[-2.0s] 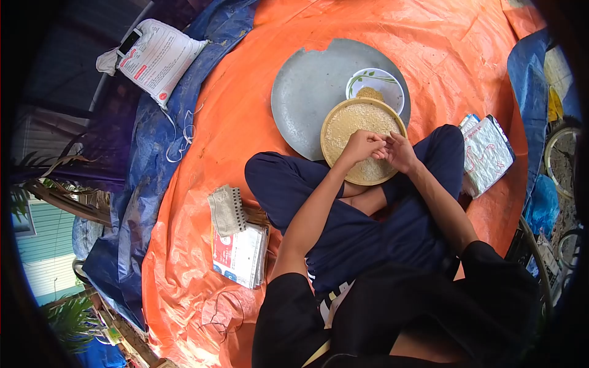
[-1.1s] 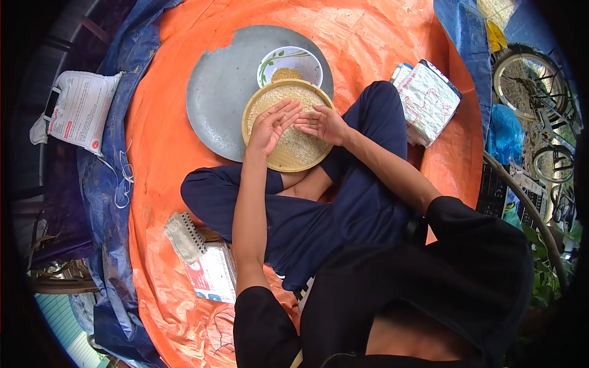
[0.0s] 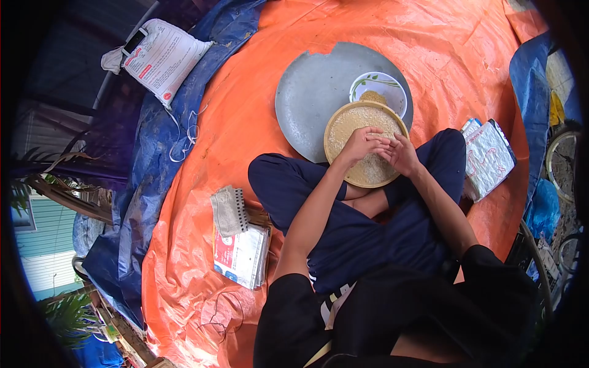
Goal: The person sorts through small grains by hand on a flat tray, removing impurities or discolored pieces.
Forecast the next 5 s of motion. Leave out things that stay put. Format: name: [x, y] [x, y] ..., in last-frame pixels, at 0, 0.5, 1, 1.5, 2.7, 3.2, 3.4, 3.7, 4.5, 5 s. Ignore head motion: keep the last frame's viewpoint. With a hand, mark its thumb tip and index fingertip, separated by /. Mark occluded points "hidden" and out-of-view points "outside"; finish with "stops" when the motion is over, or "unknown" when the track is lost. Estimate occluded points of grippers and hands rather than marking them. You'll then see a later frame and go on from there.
left hand: [381, 142]/[383, 132] [384, 146]/[382, 135] [385, 147]/[381, 138] [372, 131]/[374, 131] [361, 128]/[369, 123] [368, 132]/[371, 122] [369, 132]/[369, 121] [369, 132]/[368, 120] [382, 144]/[375, 131] [373, 128]/[375, 127]

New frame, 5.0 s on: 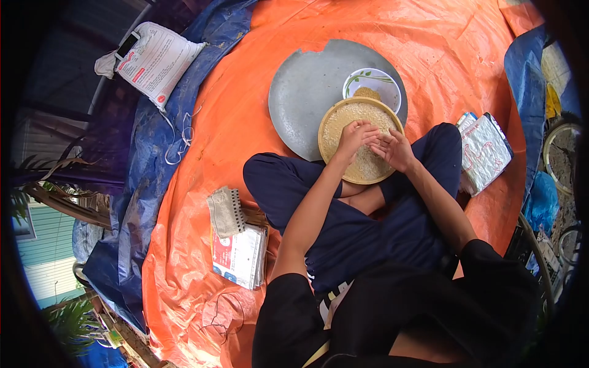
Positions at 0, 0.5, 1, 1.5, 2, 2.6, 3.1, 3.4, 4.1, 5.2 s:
left hand: [367, 125]/[369, 124] [351, 123]/[357, 105] [361, 129]/[363, 108] [371, 135]/[374, 115] [371, 136]/[377, 119] [376, 142]/[378, 127] [382, 145]/[383, 132] [377, 141]/[381, 131] [358, 127]/[361, 119] [320, 134]/[319, 125]
right hand: [391, 128]/[372, 135] [391, 128]/[372, 136] [390, 128]/[371, 136] [391, 129]/[374, 135] [390, 129]/[375, 136] [389, 130]/[372, 136] [388, 130]/[373, 137] [389, 130]/[374, 138] [389, 130]/[370, 136] [361, 83]/[358, 82]

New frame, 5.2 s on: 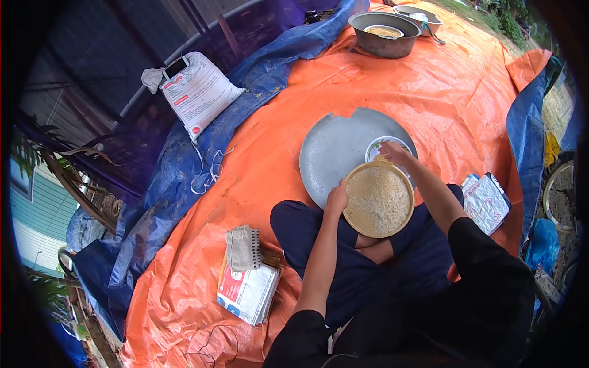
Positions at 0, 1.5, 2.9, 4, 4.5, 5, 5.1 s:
left hand: [343, 190]/[342, 183] [391, 208]/[387, 190] [386, 207]/[386, 199] [385, 211]/[387, 204] stops
right hand: [381, 149]/[379, 148] [408, 187]/[410, 181] [397, 201]/[391, 186] [396, 199]/[393, 184] [395, 198]/[392, 186] stops

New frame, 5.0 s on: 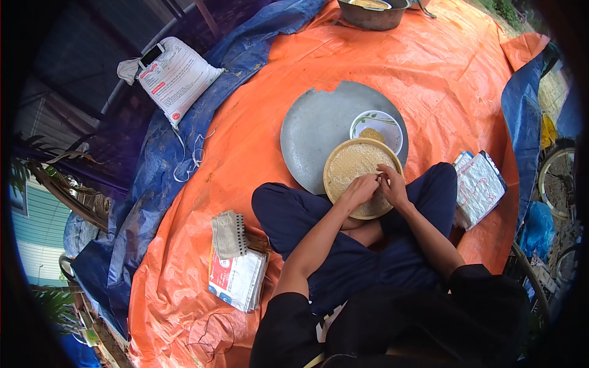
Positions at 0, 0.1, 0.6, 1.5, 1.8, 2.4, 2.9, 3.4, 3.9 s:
left hand: [371, 191]/[372, 187] [370, 189]/[371, 187] [373, 181]/[375, 178] [344, 161]/[347, 158] [363, 173]/[363, 167] [368, 173]/[367, 173] [370, 175]/[368, 173] [370, 172]/[368, 167] [378, 177]/[376, 174]
right hand: [383, 175]/[379, 166] [383, 175]/[379, 168] [384, 171]/[382, 169] [388, 170]/[385, 169] [389, 171]/[386, 170] [386, 172]/[383, 170] [383, 176]/[379, 174] [395, 179]/[388, 179] [392, 176]/[381, 179]

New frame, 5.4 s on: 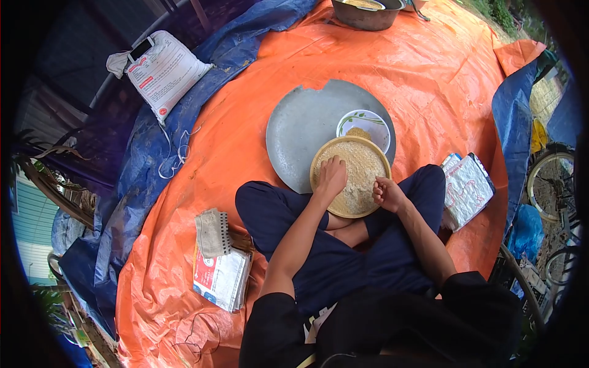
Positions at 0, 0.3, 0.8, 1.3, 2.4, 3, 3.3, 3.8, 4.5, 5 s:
left hand: [345, 173]/[341, 167] [344, 171]/[341, 166] [341, 165]/[340, 160] [320, 160]/[319, 146] [315, 159]/[318, 147] [315, 162]/[317, 148] [329, 156]/[328, 147] [351, 175]/[344, 167] [357, 194]/[354, 186] [355, 191]/[356, 189]

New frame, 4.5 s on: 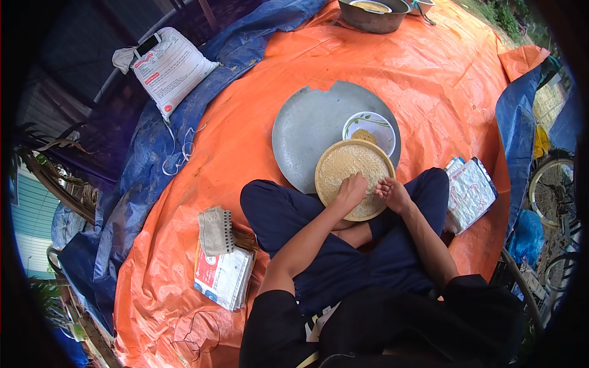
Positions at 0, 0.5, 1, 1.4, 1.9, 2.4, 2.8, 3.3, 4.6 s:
left hand: [362, 196]/[359, 187] [360, 192]/[360, 191] [360, 179]/[360, 178] [349, 155]/[356, 164] [349, 160]/[353, 162] [349, 168]/[351, 158] [348, 167]/[347, 159] [343, 168]/[342, 164] [366, 180]/[362, 178]

